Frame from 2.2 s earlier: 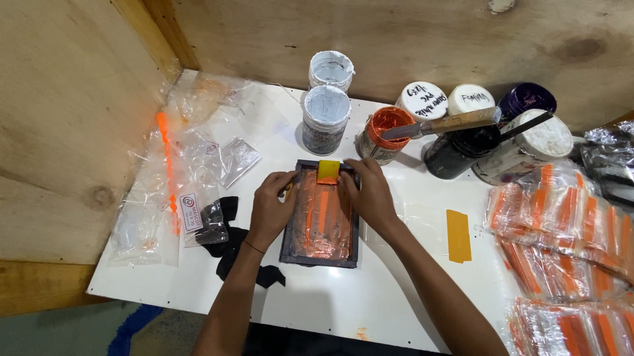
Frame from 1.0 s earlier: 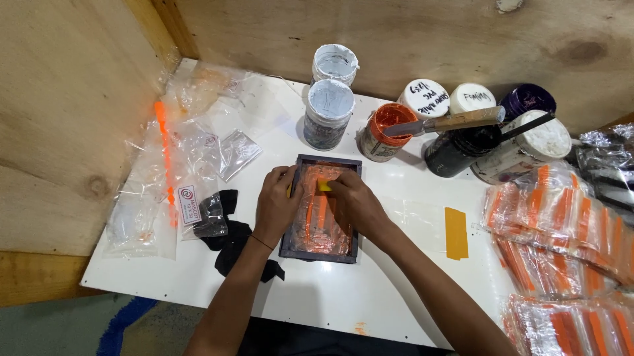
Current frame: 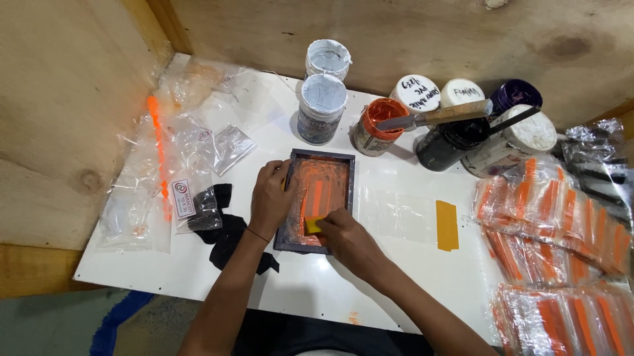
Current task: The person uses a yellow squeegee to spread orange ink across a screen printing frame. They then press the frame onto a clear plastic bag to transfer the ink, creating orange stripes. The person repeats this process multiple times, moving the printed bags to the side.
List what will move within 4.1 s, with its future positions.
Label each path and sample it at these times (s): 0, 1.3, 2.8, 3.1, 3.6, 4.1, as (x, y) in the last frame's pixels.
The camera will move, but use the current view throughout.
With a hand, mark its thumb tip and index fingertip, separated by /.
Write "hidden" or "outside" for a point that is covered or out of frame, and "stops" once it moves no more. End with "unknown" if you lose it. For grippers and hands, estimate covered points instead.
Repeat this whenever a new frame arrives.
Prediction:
yellow squeegee: (314, 225) (304, 215) (322, 172) (322, 168) (318, 182) (314, 205)
right hand: (321, 234)/(315, 227) (310, 224)/(302, 216) (332, 180)/(321, 167) (329, 174)/(323, 165) (326, 192)/(321, 182) (322, 218)/(314, 206)

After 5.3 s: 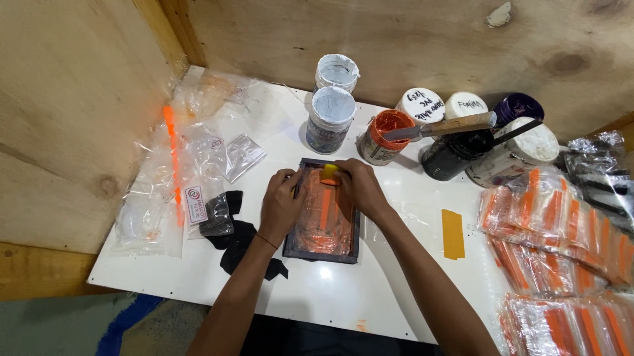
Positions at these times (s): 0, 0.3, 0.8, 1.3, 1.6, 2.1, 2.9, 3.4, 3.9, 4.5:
right hand: (338, 173)/(330, 164) (342, 170)/(341, 158) (412, 207)/(408, 197) (399, 217)/(398, 198) (393, 222)/(392, 204) stops

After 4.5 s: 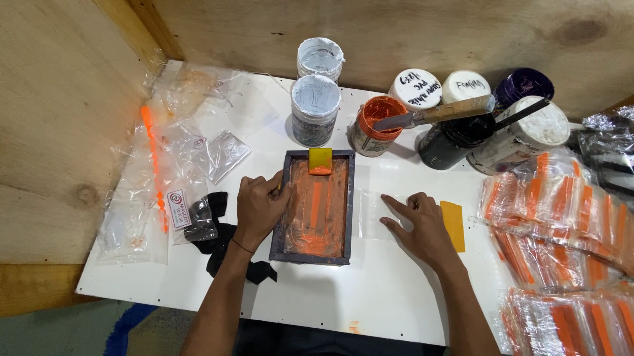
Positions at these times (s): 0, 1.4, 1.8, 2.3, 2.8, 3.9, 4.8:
yellow squeegee: (320, 160) (320, 160) (337, 167) (360, 163) stops
screen printing frame: (315, 207) (317, 208) (330, 215) (356, 211) stops
left hand: (288, 184)/(283, 175) (289, 187)/(284, 175) (303, 193)/(297, 176) (295, 180)/(297, 171) (301, 189)/(301, 184) (300, 190)/(300, 183) (302, 197)/(302, 187)
right hand: (386, 220)/(384, 199) (390, 217)/(390, 195) (372, 216)/(381, 190) (389, 215)/(398, 190) stops

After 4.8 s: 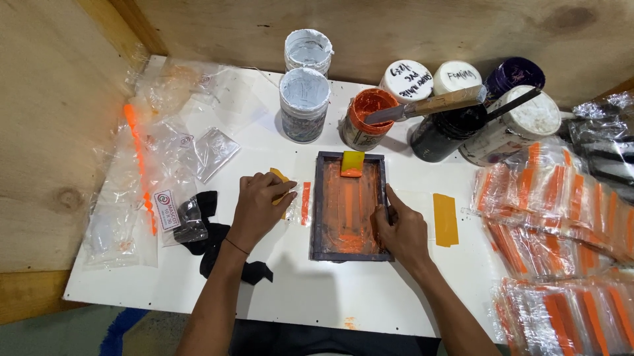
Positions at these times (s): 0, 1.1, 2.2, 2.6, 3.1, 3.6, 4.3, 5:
yellow squeegee: (353, 163) (348, 165) (348, 165) (348, 165) (343, 166) (345, 177) (346, 185) (346, 198)
left hand: (293, 194)/(293, 184) (292, 194)/(292, 185) (293, 190)/(293, 181) (295, 186)/(298, 180) (293, 185)/(294, 178) (324, 215)/(325, 210) (345, 259)/(358, 253) (349, 262)/(358, 252)
right hand: (383, 210)/(389, 189) (379, 210)/(385, 189) (375, 207)/(386, 188) (365, 178)/(361, 163) (353, 167)/(347, 156) (347, 178)/(346, 176) (356, 191)/(346, 185) (352, 213)/(344, 199)

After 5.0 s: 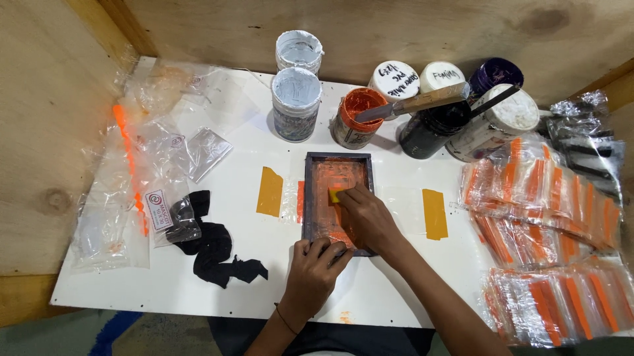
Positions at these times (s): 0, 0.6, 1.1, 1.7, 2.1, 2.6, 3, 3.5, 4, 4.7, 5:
yellow squeegee: (337, 195) (336, 214) (337, 227) (343, 187) (337, 165) (341, 161) stops
left hand: (341, 257)/(350, 246) (340, 255)/(350, 247) (344, 256)/(349, 249) (333, 251)/(350, 248) (335, 255)/(350, 249) (304, 211)/(311, 203) (290, 184)/(292, 178) stops
right hand: (343, 210)/(335, 196) (345, 228)/(336, 216) (343, 245)/(335, 230) (356, 189)/(343, 185) (342, 164)/(339, 151) (369, 181)/(375, 164) (365, 185)/(373, 168) stops

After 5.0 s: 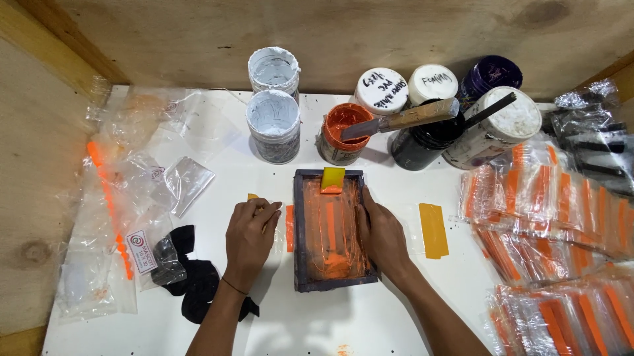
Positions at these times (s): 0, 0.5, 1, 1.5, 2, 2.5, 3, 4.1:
yellow squeegee: (333, 180) (333, 180) (333, 180) (333, 179) (336, 179) (363, 181) (370, 182) (368, 184)
screen printing frame: (333, 229) (333, 229) (333, 229) (333, 229) (335, 229) (365, 230) stops
right hand: (359, 210)/(364, 190) (359, 210)/(364, 190) (360, 210)/(365, 190) (359, 209)/(364, 190) (364, 207)/(368, 187) (391, 212)/(396, 191) (397, 212)/(402, 192) (397, 213)/(401, 194)

